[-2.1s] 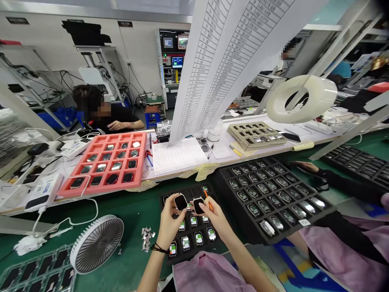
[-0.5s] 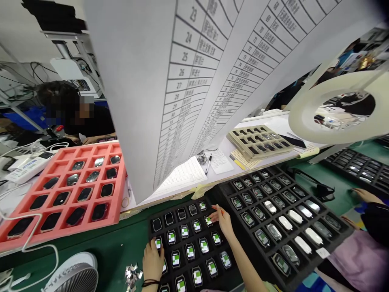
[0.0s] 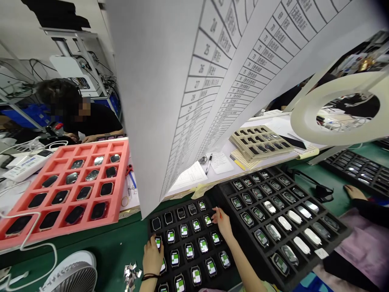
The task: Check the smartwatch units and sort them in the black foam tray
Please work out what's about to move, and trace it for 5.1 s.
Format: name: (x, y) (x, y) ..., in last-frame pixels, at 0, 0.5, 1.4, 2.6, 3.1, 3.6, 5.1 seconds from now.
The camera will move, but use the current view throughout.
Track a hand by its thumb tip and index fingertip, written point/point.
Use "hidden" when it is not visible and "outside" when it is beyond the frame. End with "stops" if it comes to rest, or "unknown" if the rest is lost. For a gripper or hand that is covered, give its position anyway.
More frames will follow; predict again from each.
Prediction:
orange pry stick: (212, 211) (207, 199) hidden outside outside outside outside
smartwatch unit: (157, 243) (159, 241) (156, 237) outside outside outside outside
smartwatch unit: (202, 205) (201, 205) (201, 209) outside outside outside outside
left hand: (158, 242)/(156, 236) (160, 241)/(159, 236) (159, 245)/(157, 230) outside outside outside outside
right hand: (215, 207)/(211, 210) (203, 201)/(201, 200) (202, 202)/(200, 203) outside outside outside outside

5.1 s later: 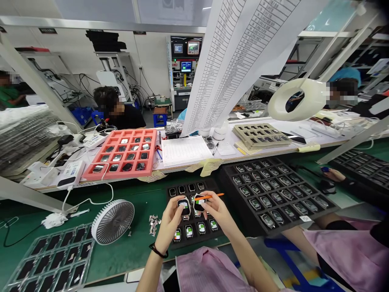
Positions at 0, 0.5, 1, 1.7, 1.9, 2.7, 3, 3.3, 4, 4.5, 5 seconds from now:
left hand: (183, 204)/(185, 198) (183, 203)/(187, 201) (186, 206)/(185, 198) (189, 210)/(187, 200) (187, 206)/(187, 203) (190, 209)/(190, 201) (190, 210)/(188, 198) (191, 210)/(188, 198) (188, 210)/(187, 199) stops
right hand: (202, 203)/(201, 196) (205, 199)/(202, 198) (201, 204)/(200, 195) (201, 202)/(200, 197) (203, 199)/(200, 199) (205, 200)/(201, 199) (203, 206)/(201, 197) (202, 209)/(202, 198) (200, 211)/(202, 199) (203, 201)/(203, 199) (198, 209)/(200, 197)

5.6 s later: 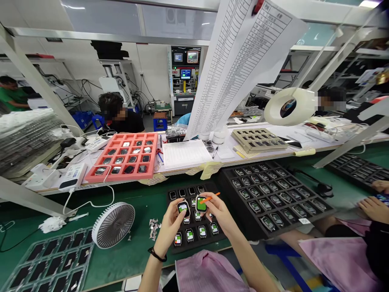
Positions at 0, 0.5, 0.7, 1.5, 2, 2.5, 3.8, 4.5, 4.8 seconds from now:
orange pry stick: (210, 198) (209, 199) (209, 200) (209, 204) (208, 207) (207, 214) (228, 208) (230, 207) (227, 206)
smartwatch unit: (183, 209) (184, 209) (185, 209) (191, 212) (196, 216) stops
smartwatch unit: (201, 204) (205, 205) (202, 203) (209, 206) (202, 211) (201, 216) (199, 212) stops
left hand: (185, 209)/(184, 200) (187, 209)/(186, 200) (187, 209)/(187, 200) (197, 218)/(191, 202) (195, 221)/(202, 207) (201, 223)/(201, 207) (199, 221)/(194, 203) stops
right hand: (204, 199)/(200, 197) (203, 198)/(203, 199) (206, 197)/(202, 196) (209, 196)/(205, 199) (199, 210)/(197, 204) (202, 217)/(195, 207) (227, 204)/(211, 211) (220, 202)/(207, 214) (215, 202)/(203, 214)

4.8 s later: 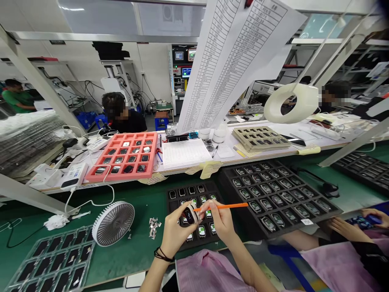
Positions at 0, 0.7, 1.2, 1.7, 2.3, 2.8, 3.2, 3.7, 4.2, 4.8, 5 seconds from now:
orange pry stick: (221, 207) (214, 211) (214, 205) (213, 192) (215, 188) (204, 197) (195, 204) (195, 199) (206, 195) (210, 202) (212, 207)
smartwatch unit: (189, 215) (188, 207) (189, 198) (176, 196) (174, 203) (174, 203) (173, 203) (173, 203) hidden hidden hidden
smartwatch unit: (194, 213) (194, 204) (197, 196) (205, 189) (210, 186) stops
smartwatch unit: hidden hidden hidden (184, 203) (184, 203) (184, 203) (184, 203) (186, 203) (188, 192) (186, 199) (184, 203)
smartwatch unit: (193, 201) (193, 201) (193, 201) (193, 201) (193, 201) (193, 201) (193, 201) (192, 199) (198, 192) (198, 198) (198, 202)
left hand: (196, 219)/(193, 203) (190, 212)/(192, 196) (192, 205)/(189, 192) (177, 201)/(177, 192) (173, 208)/(176, 200) (180, 204)/(183, 197) (186, 205)/(185, 199) (185, 208)/(188, 199) (189, 194)/(188, 186) (186, 196)/(188, 191) (185, 201)/(186, 195)
right hand: (210, 202)/(198, 214) (191, 209)/(203, 208) (199, 194)/(207, 201) (206, 184)/(210, 191) (209, 182)/(211, 185) (197, 193)/(195, 197) (196, 196)/(192, 196) (192, 192)/(190, 195) (197, 191)/(196, 186) (199, 196)/(196, 191) (199, 196)/(195, 195)

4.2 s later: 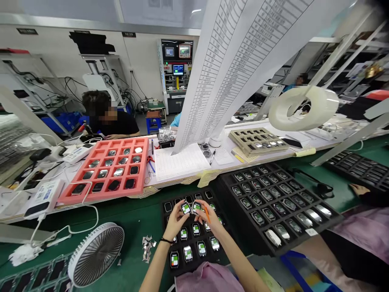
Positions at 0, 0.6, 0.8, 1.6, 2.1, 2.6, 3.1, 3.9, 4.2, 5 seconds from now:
orange pry stick: (207, 213) (214, 229) (217, 237) (218, 250) (224, 252) (218, 248) (213, 246) (212, 241) (215, 241) (222, 247)
smartwatch unit: (185, 208) (185, 224) (182, 231) (182, 242) (182, 246) (179, 242) (177, 239) (180, 242) (181, 245) (185, 239)
smartwatch unit: (197, 208) (198, 221) (199, 228) (197, 237) (199, 239) (195, 236) (191, 232) (193, 229) (197, 232) (200, 233)
left hand: (187, 213)/(185, 201) (185, 224)/(187, 214) (184, 233)/(184, 220) (179, 244)/(183, 230) (177, 247)/(182, 232) (181, 249)/(180, 228) (174, 242)/(177, 224) (174, 240)/(180, 230) (177, 240)/(183, 233) (188, 243)/(186, 227)
right hand: (196, 209)/(195, 202) (200, 223)/(196, 214) (201, 224)/(195, 220) (200, 241)/(195, 229) (203, 240)/(196, 230) (198, 237)/(192, 227) (194, 241)/(189, 223) (195, 239)/(191, 222) (197, 234)/(194, 222) (202, 236)/(199, 223)

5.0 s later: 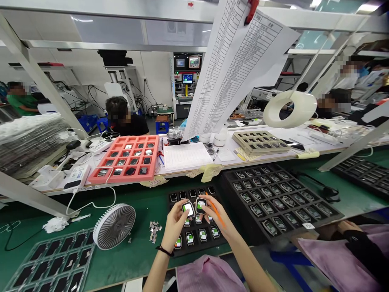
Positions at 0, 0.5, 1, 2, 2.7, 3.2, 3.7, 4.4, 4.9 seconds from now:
smartwatch unit: (188, 209) (188, 216) (188, 215) (189, 208) (186, 213) (185, 210) (184, 210) (180, 210) (184, 210)
left hand: (190, 209)/(189, 201) (189, 208)/(190, 207) (187, 208)/(190, 206) (191, 211)/(189, 199) (188, 208)/(188, 205) (189, 209)/(187, 203) (183, 207)/(186, 202) (181, 208)/(182, 203) (180, 205)/(185, 201)

